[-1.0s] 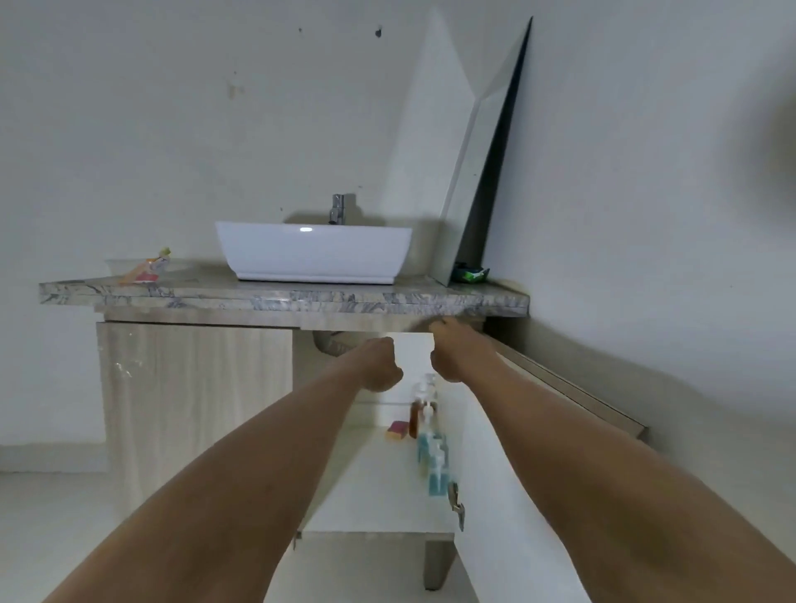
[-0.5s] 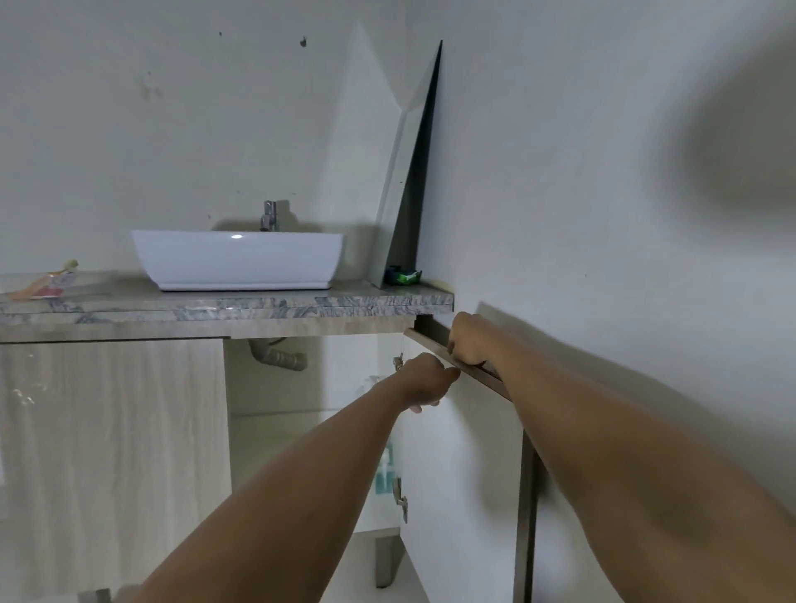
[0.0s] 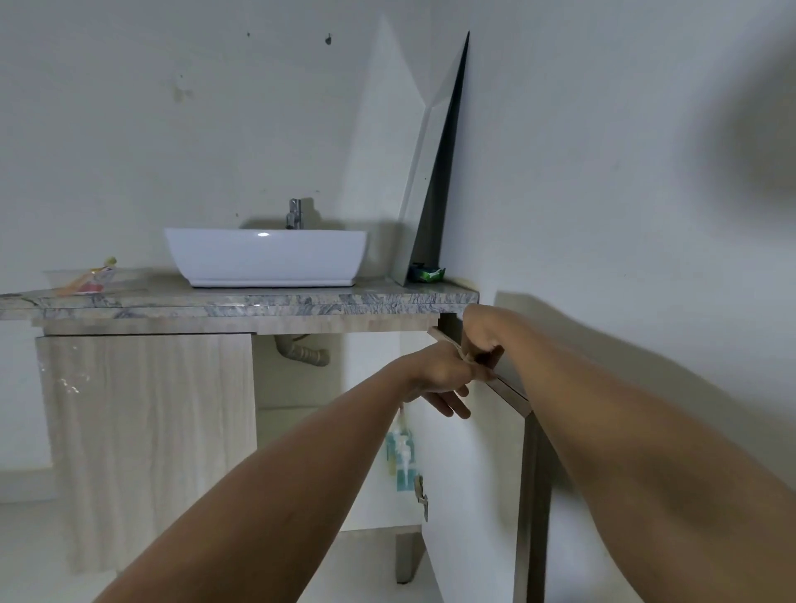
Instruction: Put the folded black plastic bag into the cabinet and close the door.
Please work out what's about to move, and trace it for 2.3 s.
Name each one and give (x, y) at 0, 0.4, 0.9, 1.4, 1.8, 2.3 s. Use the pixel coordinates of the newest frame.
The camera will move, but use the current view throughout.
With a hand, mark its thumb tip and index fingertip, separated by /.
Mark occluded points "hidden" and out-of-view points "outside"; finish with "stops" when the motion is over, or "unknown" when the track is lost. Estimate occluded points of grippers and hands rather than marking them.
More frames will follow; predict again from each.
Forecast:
light wood cabinet door: (475, 485) (457, 489) (377, 479) (349, 434) (347, 426) (355, 422)
left hand: (492, 374)/(478, 374) (475, 383)/(463, 392) (352, 370)/(356, 378) (291, 376)/(300, 344) (287, 380)/(303, 333) (307, 416)/(305, 354)
right hand: (469, 361)/(469, 348) (452, 358)/(455, 350) (374, 354)/(390, 359) (353, 353)/(352, 346) (334, 386)/(342, 335) (343, 398)/(342, 348)

